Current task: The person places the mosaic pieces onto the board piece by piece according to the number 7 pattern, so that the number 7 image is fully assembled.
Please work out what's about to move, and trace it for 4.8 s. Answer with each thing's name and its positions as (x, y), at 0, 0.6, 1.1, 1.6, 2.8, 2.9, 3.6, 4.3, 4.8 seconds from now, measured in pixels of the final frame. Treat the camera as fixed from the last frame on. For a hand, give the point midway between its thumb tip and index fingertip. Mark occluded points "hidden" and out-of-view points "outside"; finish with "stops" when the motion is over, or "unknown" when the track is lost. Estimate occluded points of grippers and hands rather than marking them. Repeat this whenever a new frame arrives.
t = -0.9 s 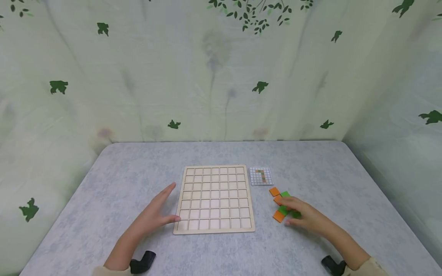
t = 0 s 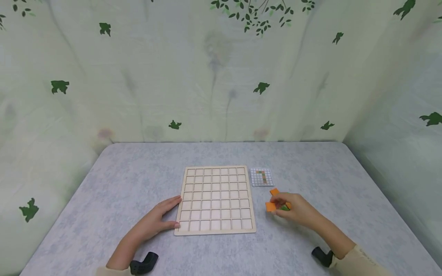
orange square mosaic tile: (271, 206) (224, 175) (211, 173) (209, 178) stops
green square mosaic tile: (284, 212) (284, 212) (284, 212) (284, 212) (284, 212) (284, 212) (284, 212) (281, 211) (252, 183)
right hand: (264, 208) (219, 175) (205, 173) (202, 178) (244, 177) (254, 184) (278, 211) (274, 211) (246, 183)

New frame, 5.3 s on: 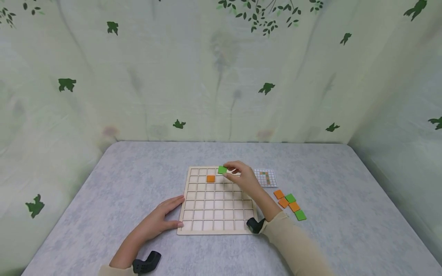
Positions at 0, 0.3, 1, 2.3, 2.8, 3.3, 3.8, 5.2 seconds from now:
green square mosaic tile: (222, 170) (223, 174) (220, 179) stops
orange square mosaic tile: (284, 202) (284, 202) (284, 202) (284, 202) (283, 202) (280, 199) (249, 180) (227, 179)
right hand: (218, 170) (217, 173) (214, 178) (267, 184) (275, 202) (271, 200) (240, 181) (219, 178)

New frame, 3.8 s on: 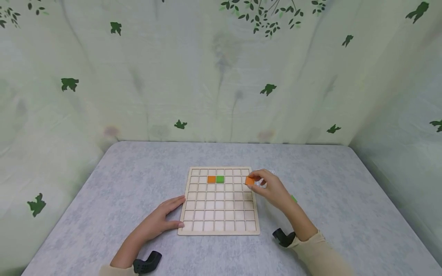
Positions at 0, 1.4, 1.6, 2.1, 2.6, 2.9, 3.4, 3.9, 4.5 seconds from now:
orange square mosaic tile: (250, 181) (228, 180) stops
green square mosaic tile: (294, 199) (294, 199) (294, 199) (294, 199) (294, 199) (294, 199) (289, 199) (269, 183) (225, 179)
right hand: (242, 182) (220, 179) (221, 176) (243, 173) (272, 187) (282, 195) (282, 199) (262, 183) (218, 179)

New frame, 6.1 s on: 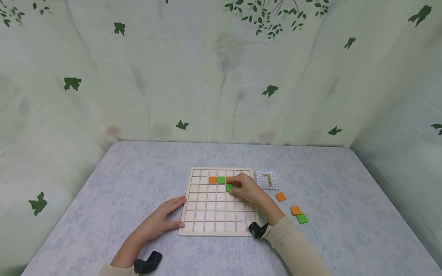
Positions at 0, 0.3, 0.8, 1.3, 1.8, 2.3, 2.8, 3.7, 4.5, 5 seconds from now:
orange square mosaic tile: (280, 197) (280, 197) (280, 198) (280, 198) (263, 189) (234, 187) (230, 195) stops
right hand: (221, 186) (230, 180) (266, 189) (272, 199) (254, 190) (227, 188) (222, 194) (234, 187) (285, 203) (287, 211)

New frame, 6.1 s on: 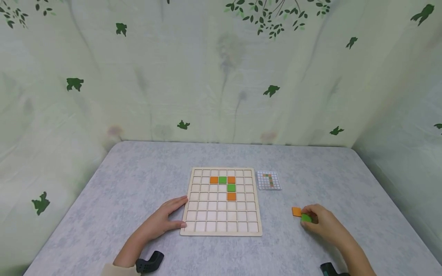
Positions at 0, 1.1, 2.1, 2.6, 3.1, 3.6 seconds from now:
green square mosaic tile: (306, 218) (233, 205) stops
orange square mosaic tile: (297, 212) (297, 212) (297, 212) (297, 212) (296, 212) (285, 205)
right hand: (293, 218) (225, 206) (236, 200) (275, 206) (288, 211) (277, 206)

